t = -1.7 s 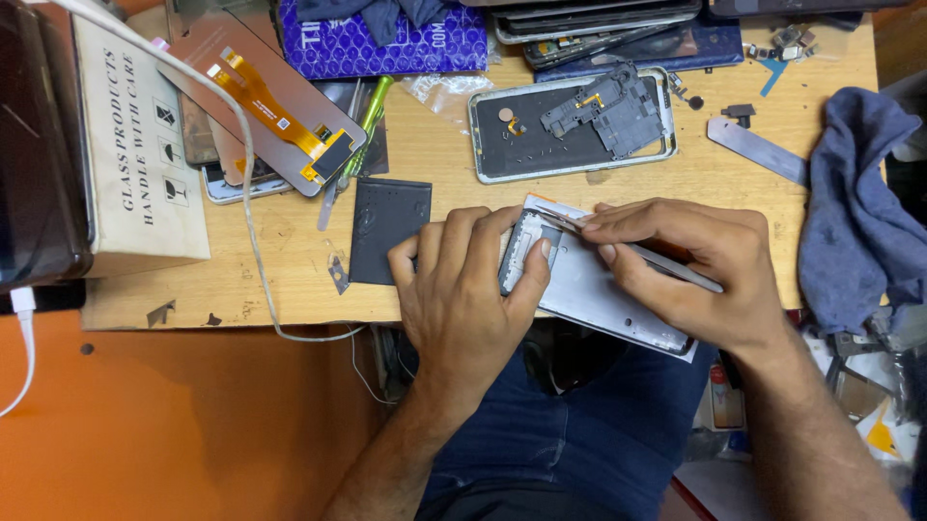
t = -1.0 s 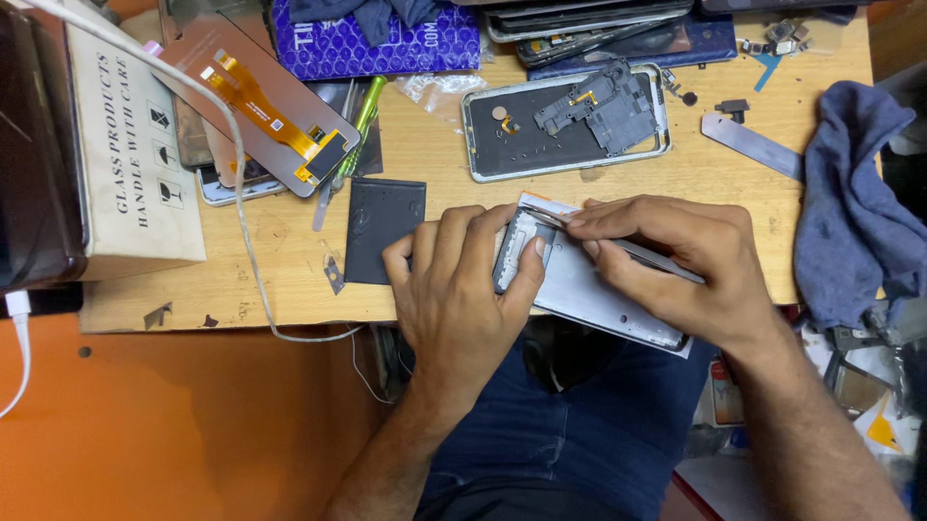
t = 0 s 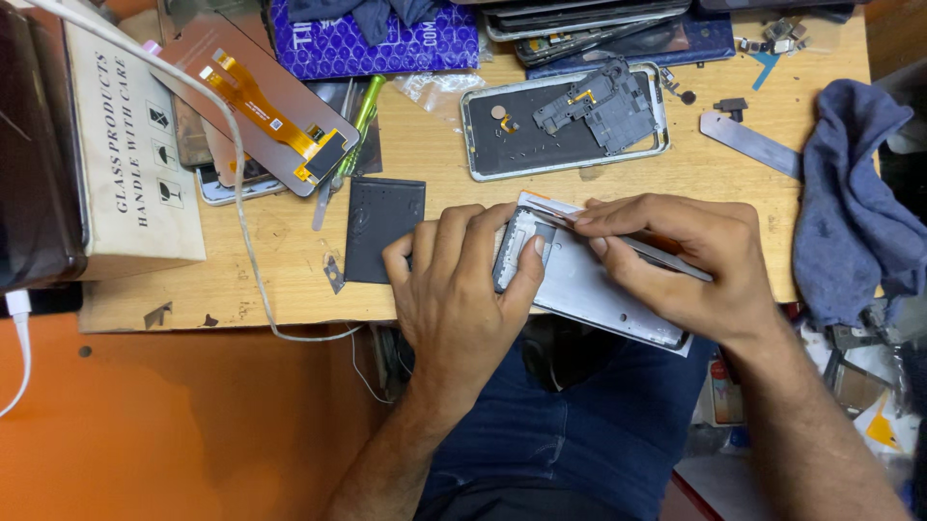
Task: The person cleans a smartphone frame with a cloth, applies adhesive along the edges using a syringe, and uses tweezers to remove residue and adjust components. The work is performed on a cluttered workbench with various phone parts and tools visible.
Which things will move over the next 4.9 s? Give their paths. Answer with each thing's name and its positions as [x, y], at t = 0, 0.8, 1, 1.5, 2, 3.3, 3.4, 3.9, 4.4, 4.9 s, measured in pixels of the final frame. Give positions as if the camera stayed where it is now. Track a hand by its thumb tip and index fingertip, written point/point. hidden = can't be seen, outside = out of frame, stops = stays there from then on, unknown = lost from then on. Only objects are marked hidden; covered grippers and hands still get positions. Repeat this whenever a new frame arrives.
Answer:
metal tweezers: [620, 242] [623, 244] [623, 247] [616, 242] [619, 243] [618, 243] [613, 242] [619, 239] [599, 278] [597, 277]
right hand: [603, 246]/[594, 226] [607, 248]/[596, 227] [605, 249]/[597, 228] [601, 247]/[592, 225] [601, 248]/[593, 227] [599, 247]/[592, 226] [597, 250]/[589, 227] [597, 245]/[586, 222] [571, 276]/[573, 251] [569, 271]/[574, 253]

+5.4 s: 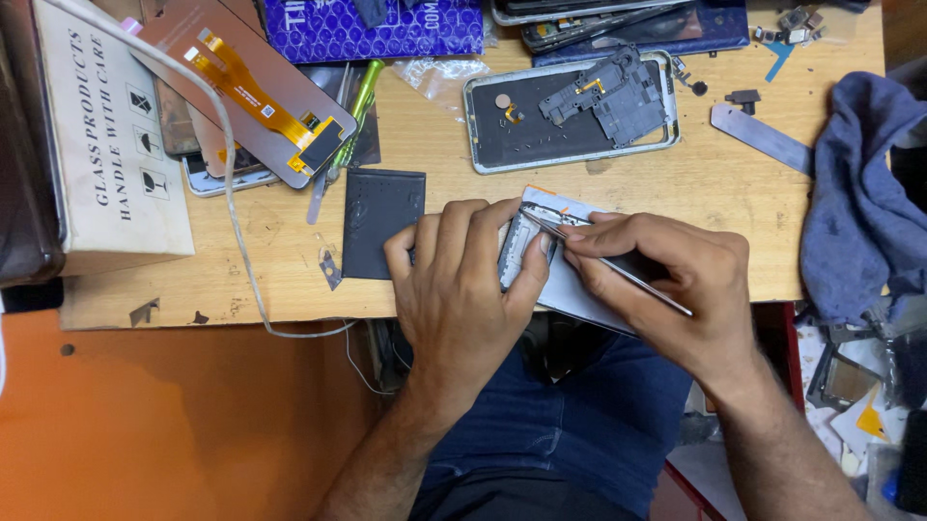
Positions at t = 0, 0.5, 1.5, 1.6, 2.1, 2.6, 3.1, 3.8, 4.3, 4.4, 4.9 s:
metal tweezers: [607, 263] [615, 274] [611, 272] [611, 272] [633, 266] [616, 259] [631, 252] [630, 256] [626, 252] [626, 252] [633, 250]
right hand: [582, 260]/[584, 245] [589, 264]/[596, 247] [589, 267]/[598, 252] [590, 266]/[597, 251] [594, 253]/[604, 238] [588, 255]/[601, 241] [597, 243]/[611, 234] stops

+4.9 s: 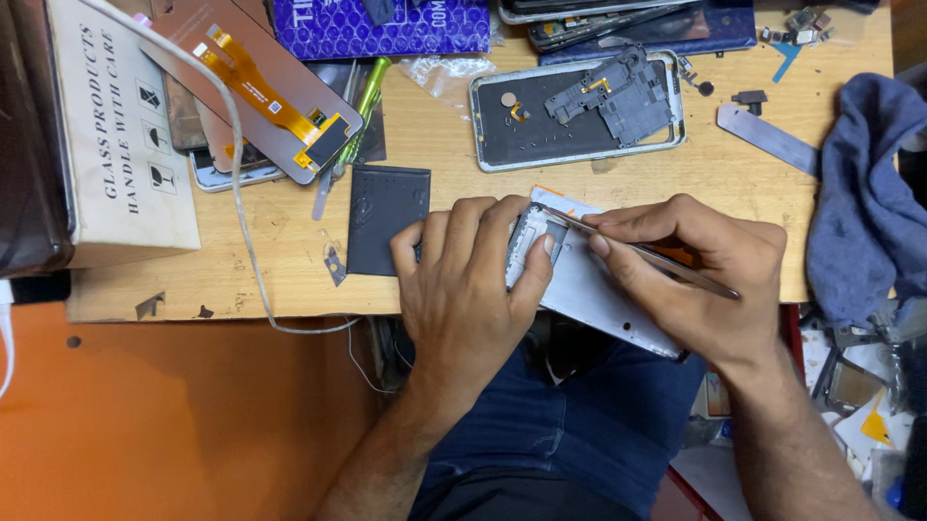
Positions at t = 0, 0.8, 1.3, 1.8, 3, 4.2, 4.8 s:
metal tweezers: [637, 250] [634, 251] [633, 251] [636, 251] [652, 255] [623, 253] [612, 263]
right hand: [601, 241]/[618, 233] [597, 241]/[612, 231] [595, 239]/[613, 231] [600, 238]/[618, 233] [618, 257]/[634, 236] [593, 251]/[599, 231] [584, 261]/[595, 250]

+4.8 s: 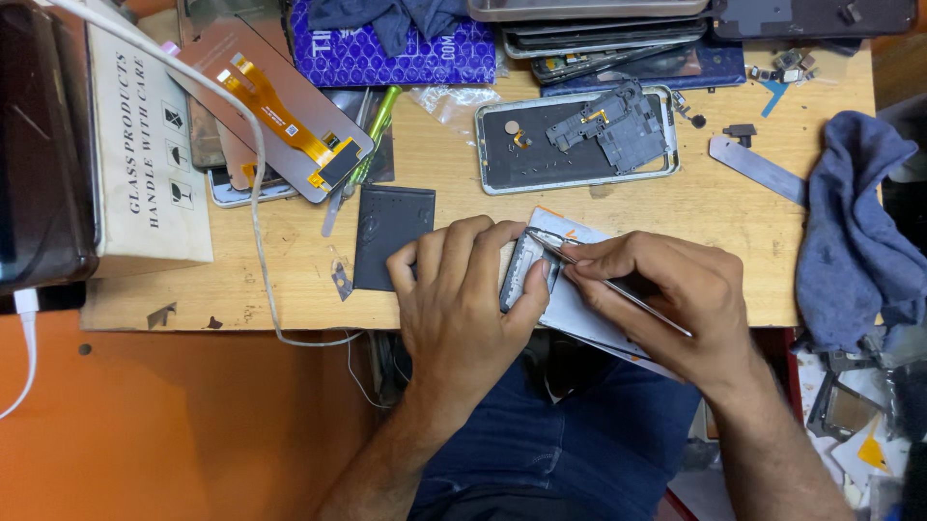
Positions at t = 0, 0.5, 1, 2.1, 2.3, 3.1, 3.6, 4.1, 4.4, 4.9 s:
metal tweezers: [610, 285] [622, 275] [614, 284] [611, 282] [613, 286] [692, 379] [678, 309] [661, 297] stops
left hand: [542, 265]/[514, 226] [543, 265]/[513, 226] [542, 265]/[513, 226] [540, 268]/[512, 230] [540, 268]/[512, 229] [590, 372]/[576, 344] [614, 422]/[589, 362] [583, 358]/[565, 312] [575, 350]/[565, 314] [570, 346]/[566, 317]
right hand: [582, 282]/[593, 272] [593, 272]/[609, 260] [585, 279]/[603, 268] [582, 282]/[598, 272] [586, 281]/[603, 275] [663, 386]/[686, 369] [648, 311]/[665, 295] [623, 299]/[645, 286] [631, 299]/[655, 291] [623, 300]/[646, 289]

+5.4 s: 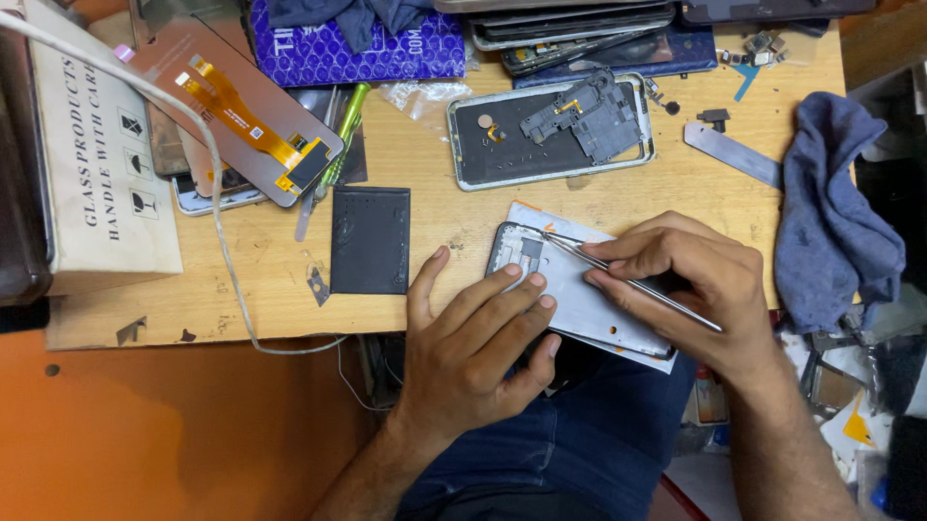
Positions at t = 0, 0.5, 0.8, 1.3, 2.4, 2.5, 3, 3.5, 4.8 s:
metal tweezers: [633, 282] [668, 276] [669, 285] [643, 281] [682, 288] [649, 285] [628, 282] [626, 286] [640, 281]
left hand: [555, 341]/[548, 312] [553, 296]/[544, 268] [547, 289]/[541, 272] [581, 414]/[577, 385] [560, 357]/[544, 340] [577, 389]/[554, 365] [581, 360]/[576, 321] [571, 346]/[576, 322] [567, 344]/[572, 320]
right hand: [599, 286]/[620, 277] [637, 274]/[666, 265] [638, 285]/[670, 271] [610, 281]/[629, 270] [636, 293]/[661, 283] [621, 286]/[639, 276] [588, 280]/[621, 281] [593, 281]/[619, 283] [597, 277]/[617, 274]

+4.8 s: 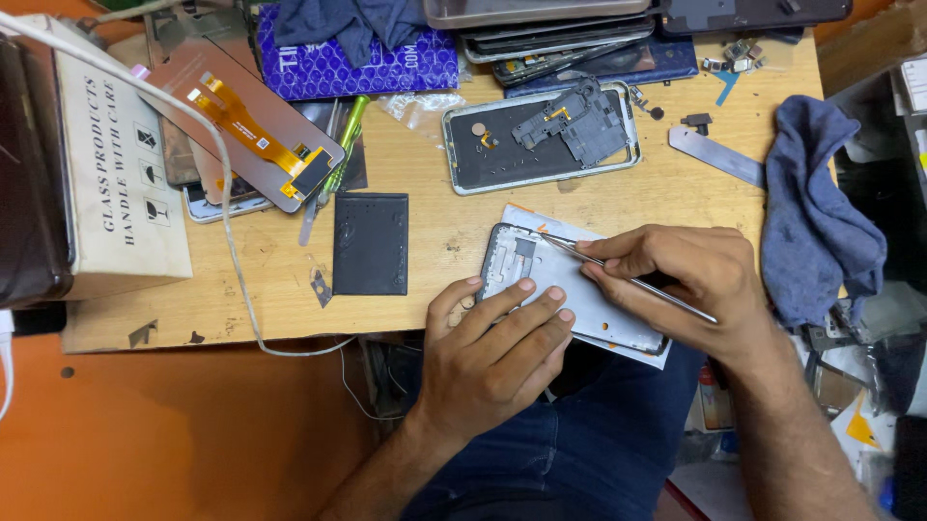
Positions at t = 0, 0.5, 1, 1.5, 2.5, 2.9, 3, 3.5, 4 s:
metal tweezers: [630, 279] [622, 276] [616, 273] [613, 274] [613, 273] [733, 313] [728, 358] [736, 446] [762, 347]
left hand: [562, 343]/[566, 319] [563, 335]/[567, 321] [563, 335]/[566, 321] [563, 334]/[563, 323] [564, 332]/[565, 322] [570, 332]/[564, 310] [588, 349]/[573, 313] [579, 435]/[564, 423] [626, 418]/[631, 386]
right hand: [589, 276]/[608, 273] [587, 274]/[607, 272] [589, 275]/[605, 269] [582, 275]/[600, 269] [584, 275]/[604, 272] [689, 301]/[727, 303] [693, 350]/[726, 343] [720, 441]/[744, 434] [733, 319]/[758, 320]

